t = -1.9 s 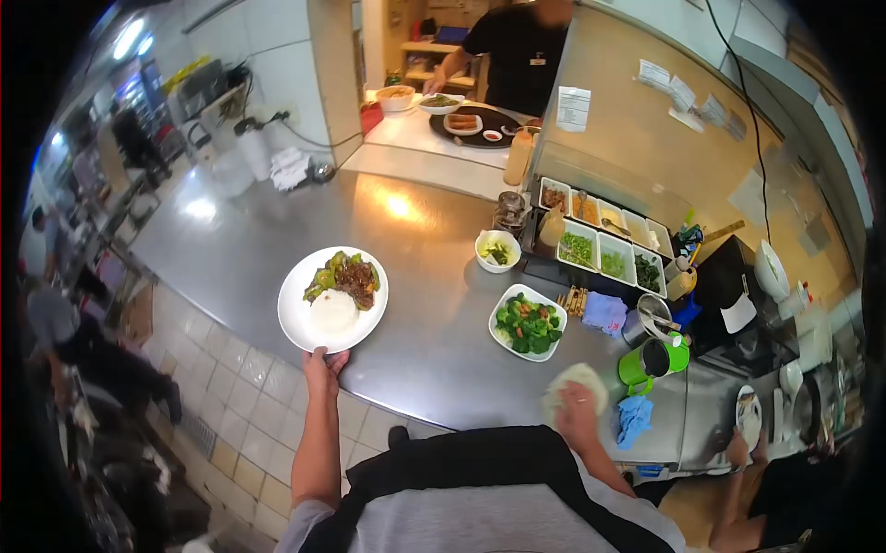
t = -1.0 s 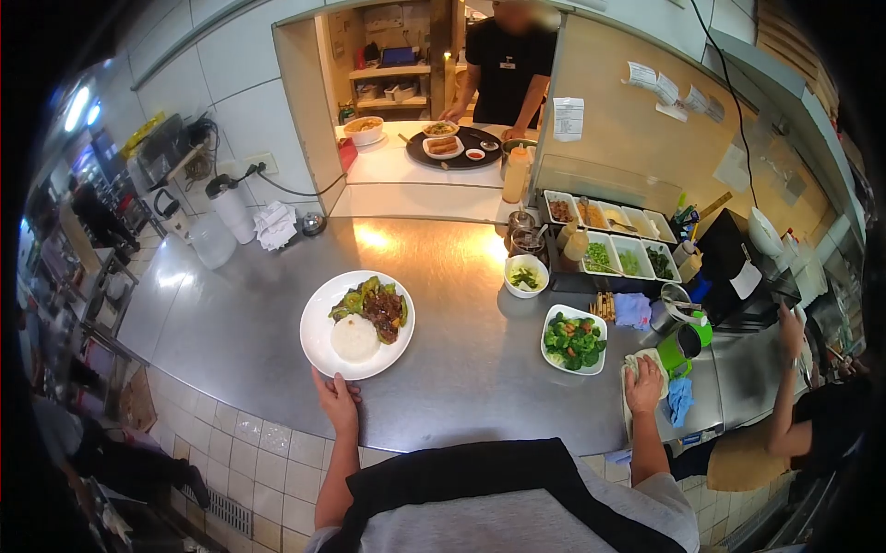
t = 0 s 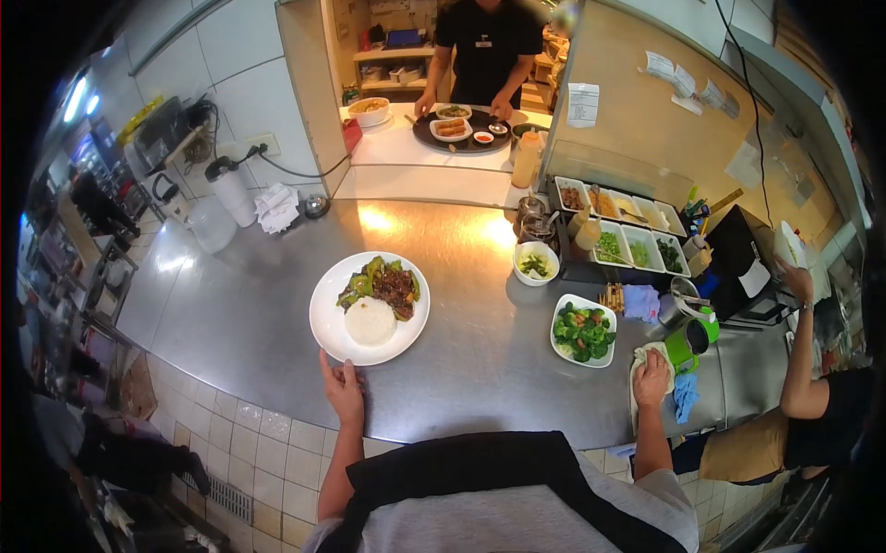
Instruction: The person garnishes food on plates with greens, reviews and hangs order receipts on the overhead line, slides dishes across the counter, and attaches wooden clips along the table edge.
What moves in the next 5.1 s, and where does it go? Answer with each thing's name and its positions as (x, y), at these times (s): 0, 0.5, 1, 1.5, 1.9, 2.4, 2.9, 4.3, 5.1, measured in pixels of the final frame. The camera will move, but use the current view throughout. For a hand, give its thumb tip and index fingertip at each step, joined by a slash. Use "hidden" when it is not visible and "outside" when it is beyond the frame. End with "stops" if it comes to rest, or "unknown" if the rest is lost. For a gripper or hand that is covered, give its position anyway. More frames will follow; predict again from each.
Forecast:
round white plate of rice and stir-fry: (370, 308) (370, 308) (370, 308) (370, 308) (370, 308) (370, 308) (370, 308) (392, 321) (388, 332)
left hand: (349, 363)/(323, 350) (349, 362)/(331, 345) (348, 360)/(329, 344) (347, 358)/(329, 343) (346, 359)/(328, 342) (346, 358)/(328, 342) (346, 357)/(329, 339) (331, 351)/(319, 342) (383, 386)/(392, 381)

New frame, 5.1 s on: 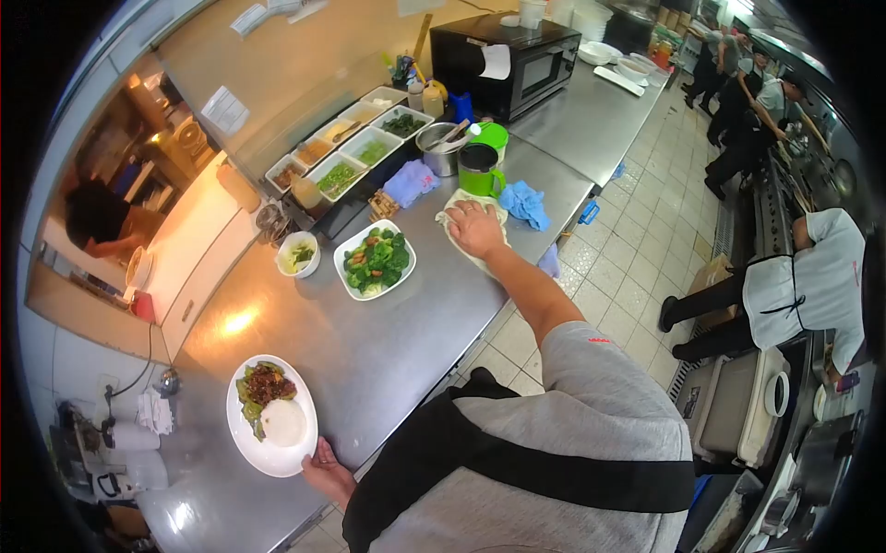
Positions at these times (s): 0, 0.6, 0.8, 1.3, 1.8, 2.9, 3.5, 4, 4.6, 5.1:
round white plate of rice and stir-fry: (271, 415) (236, 430) stops
cream wiping cloth: (472, 224) (461, 230) (462, 230) (468, 218) (456, 213) stops
left hand: (303, 452)/(307, 441) (311, 423)/(301, 419) (346, 388)/(338, 384) (373, 364)/(366, 358) (346, 371)/(332, 368) (253, 46)/(248, 51) (244, 52)/(232, 49) (292, 19)/(283, 19) (292, 21)/(287, 22) (248, 47)/(242, 48)
right hand: (454, 226)/(451, 211) (446, 241)/(440, 227) (452, 242)/(443, 231) (459, 226)/(447, 214) (318, 57)/(314, 55) (264, 36)/(267, 37) (275, 34)/(280, 35) (297, 9)/(297, 13) (293, 18)/(296, 19) (341, 2)/(343, 3)

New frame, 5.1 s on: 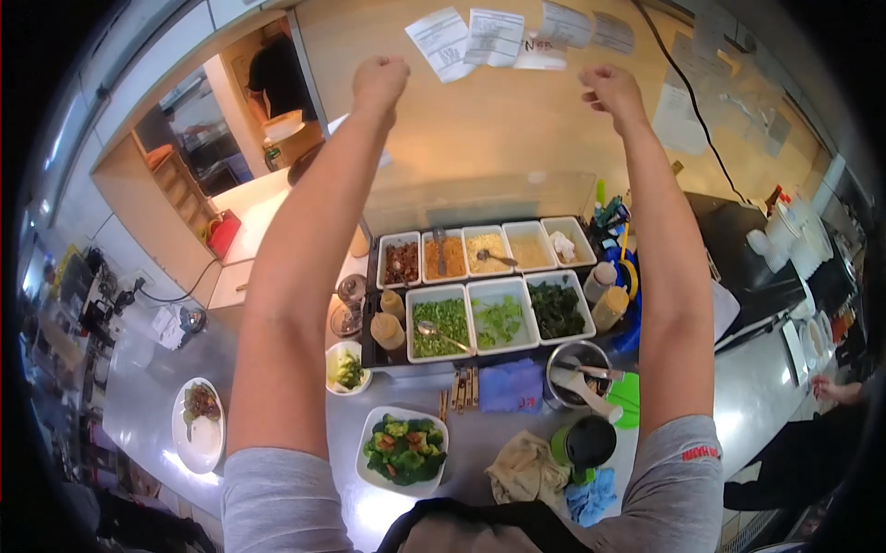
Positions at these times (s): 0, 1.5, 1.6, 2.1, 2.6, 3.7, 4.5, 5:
round white plate of rice and stir-fry: (198, 424) (198, 424) (198, 424) (198, 424) (198, 424) (198, 424) (197, 428) (217, 448)
white paper order receipt: (565, 24) (556, 36) stops
white paper order receipt: (613, 33) (613, 33) (613, 33) (607, 40) (600, 40) (606, 38) (594, 39) (594, 39)
left hand: (407, 70)/(403, 65) (541, 66)/(526, 57) (534, 51)/(522, 35) (602, 57)/(588, 49) (600, 71)/(594, 75) outside (191, 472)/(197, 468) (226, 488)/(237, 483)
right hand: (579, 72)/(582, 76) (584, 63)/(586, 68) (608, 59)/(612, 64) (615, 57)/(615, 58) (618, 59)/(625, 57) (612, 77)/(599, 57) outside outside

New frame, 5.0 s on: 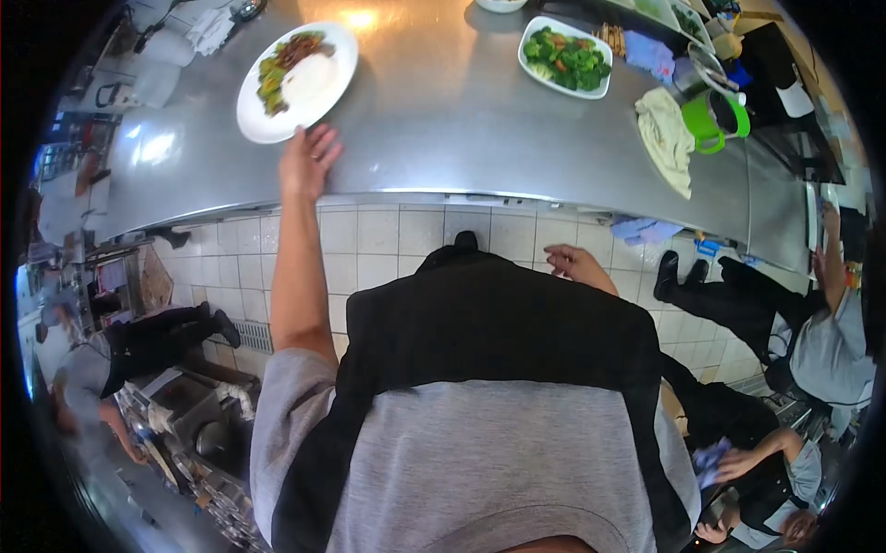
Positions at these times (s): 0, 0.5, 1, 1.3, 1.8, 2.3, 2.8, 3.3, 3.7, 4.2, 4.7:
round white plate of rice and stir-fry: (298, 82) (331, 79) (331, 79) (331, 79) (331, 79) (331, 79) (331, 79) (325, 77) (340, 83) (289, 28) outside
wooden clothespin: hidden hidden hidden hidden (388, 230) (384, 240) (364, 251) (345, 16) (383, 19) outside outside
wooden clothespin: outside outside outside outside outside outside outside outside outside outside (422, 46)
left hand: (302, 130)/(315, 127) (379, 204)/(366, 188) (389, 206)/(390, 204) (388, 214)/(394, 208) (389, 220)/(396, 213) (389, 218)/(396, 211) (378, 251)/(392, 229) (281, 120)/(259, 101) (284, 123)/(291, 115) (242, 60)/(248, 55) outside
right hand: (550, 259)/(545, 252) (510, 306)/(503, 309) (427, 265)/(433, 248) (417, 238)/(419, 233) (412, 230)/(418, 217) (409, 236)/(406, 237) (392, 246)/(398, 247) (389, 16)/(402, 19) outside outside (432, 48)/(432, 36)

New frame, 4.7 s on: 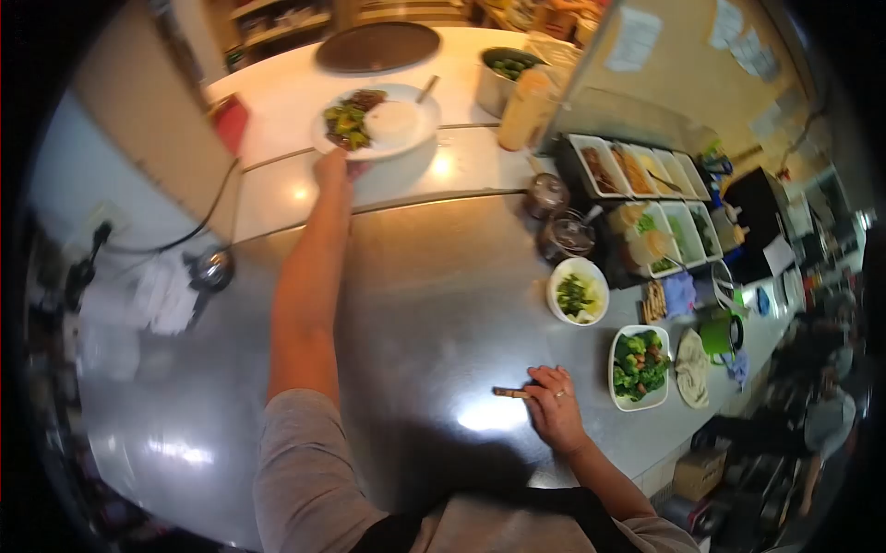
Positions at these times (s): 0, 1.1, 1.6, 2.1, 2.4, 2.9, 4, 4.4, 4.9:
round white plate of rice and stir-fry: (377, 122) (433, 89) stops
square white bowl of broccoli: (640, 368) (640, 368) (570, 372) (528, 378) stops
wooden clothespin: (428, 88) hidden hidden hidden hidden (311, 184) (311, 184) (318, 193) (537, 482)
wooden clothespin: (511, 393) (692, 334) (657, 339) (653, 314) (643, 386) (670, 389) stops
bunch of wooden clothespins: (653, 300) (653, 300) (653, 300) (656, 295) (645, 359) (637, 383) stops
left hand: (347, 148)/(347, 144) (448, 470)/(442, 457) (550, 422)/(525, 406) (656, 347)/(657, 326) (642, 368)/(641, 353) (519, 164)/(536, 163) (445, 338)/(444, 319) (337, 219)/(330, 205) (552, 511)/(563, 502)
right hand: (527, 400)/(529, 390) (688, 348)/(688, 340) (663, 351)/(664, 345) (661, 325)/(663, 314) (653, 391)/(659, 372) (671, 395)/(674, 390) (672, 398)/(674, 392) (674, 396)/(677, 393) (601, 505)/(597, 491)

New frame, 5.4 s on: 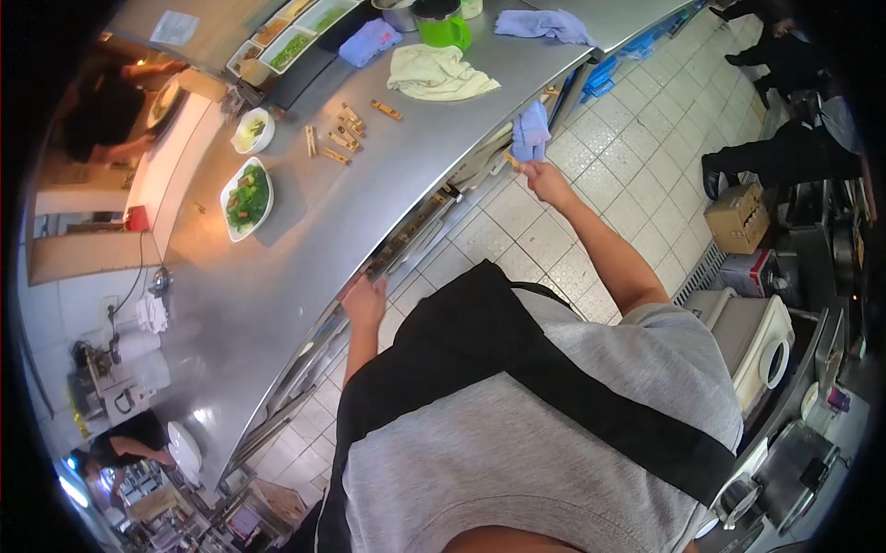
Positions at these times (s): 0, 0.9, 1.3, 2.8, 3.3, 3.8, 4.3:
wooden clothespin: (514, 163) (480, 161) hidden hidden hidden hidden hidden
wooden clothespin: (386, 111) (386, 111) (386, 111) (370, 343) (347, 350) (323, 336) (323, 336)
wooden clothespin: (312, 140) (312, 140) (312, 140) (312, 140) (312, 140) (312, 140) (282, 189)
left hand: (385, 278)/(364, 266) (378, 305)/(361, 293) (374, 304)/(357, 292) (324, 367)/(311, 353) stops
right hand: (517, 169)/(514, 172) (483, 161)/(483, 171) (414, 113)/(424, 113) (379, 343)/(377, 332) (355, 350)/(354, 343) (318, 226)/(329, 213) (284, 205)/(292, 196)

